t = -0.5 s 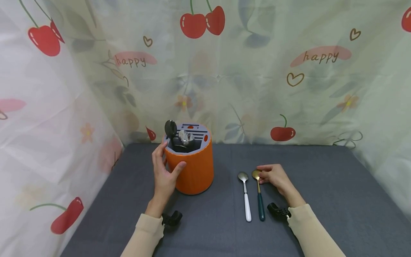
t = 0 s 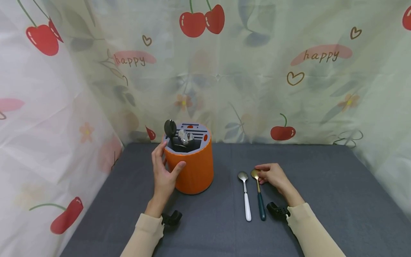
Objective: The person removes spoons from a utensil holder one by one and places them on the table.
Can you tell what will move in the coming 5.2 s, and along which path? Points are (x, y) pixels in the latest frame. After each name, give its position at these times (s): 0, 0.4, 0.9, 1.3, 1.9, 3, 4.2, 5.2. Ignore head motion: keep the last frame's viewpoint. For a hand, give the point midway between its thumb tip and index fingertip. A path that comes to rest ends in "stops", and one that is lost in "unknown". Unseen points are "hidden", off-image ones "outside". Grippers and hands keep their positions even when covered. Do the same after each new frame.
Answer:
right hand: (255, 170) (255, 169) (255, 169) (258, 162) (255, 153) (247, 144) (234, 133) (216, 128)

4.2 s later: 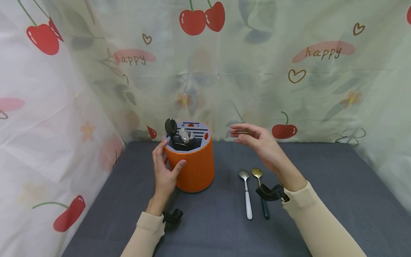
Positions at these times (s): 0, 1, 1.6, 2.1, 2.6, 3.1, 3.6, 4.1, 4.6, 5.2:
right hand: (234, 131) (216, 127) (197, 135) (189, 137) (181, 143) (181, 146) (181, 148) (181, 147) (180, 148) (184, 150)

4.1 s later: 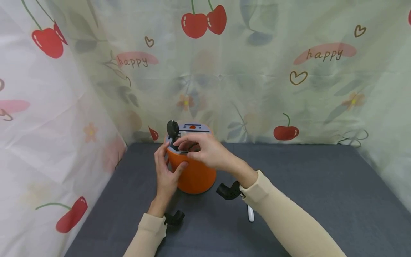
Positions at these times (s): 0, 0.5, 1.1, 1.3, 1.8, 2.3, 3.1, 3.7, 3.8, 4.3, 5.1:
silver spoon with white handle: hidden hidden hidden hidden hidden hidden (192, 140) (234, 124) (238, 127) (262, 139) (278, 157)
right hand: (183, 149) (182, 149) (186, 152) (187, 151) (184, 149) (186, 144) (197, 125) (239, 106) (244, 108) (265, 119) (278, 135)

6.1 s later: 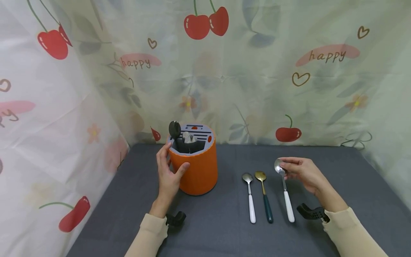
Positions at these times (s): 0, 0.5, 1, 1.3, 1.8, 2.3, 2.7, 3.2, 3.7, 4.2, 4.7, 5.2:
silver spoon with white handle: (285, 190) (282, 192) (280, 194) (280, 193) (280, 193) (280, 194) (282, 198) stops
right hand: (277, 161) (273, 164) (272, 169) (273, 170) (273, 172) (272, 172) (277, 170) (280, 158) (273, 155) (260, 146) (251, 139) (243, 136)

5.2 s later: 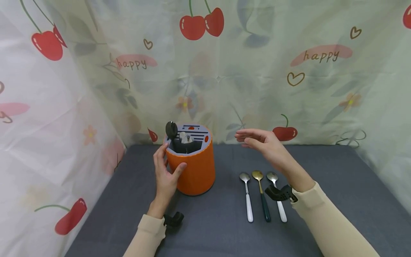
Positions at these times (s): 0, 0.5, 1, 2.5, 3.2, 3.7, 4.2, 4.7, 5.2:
slim all-metal spoon: hidden hidden hidden hidden hidden hidden (183, 146) (189, 144) (196, 136)
right hand: (239, 136) (229, 135) (219, 134) (193, 133) (190, 136) (185, 140) (185, 142) (193, 123) (208, 110)

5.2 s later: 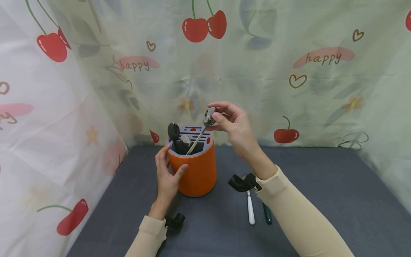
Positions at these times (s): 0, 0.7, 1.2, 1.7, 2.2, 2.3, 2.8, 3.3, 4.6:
slim all-metal spoon: (198, 138) (226, 125) (248, 136) (264, 154) (285, 174) (289, 177) (298, 189) (296, 195) (296, 197)
right hand: (210, 111) (243, 98) (255, 106) (262, 123) (280, 143) (282, 146) (287, 160) (284, 167) (286, 172)

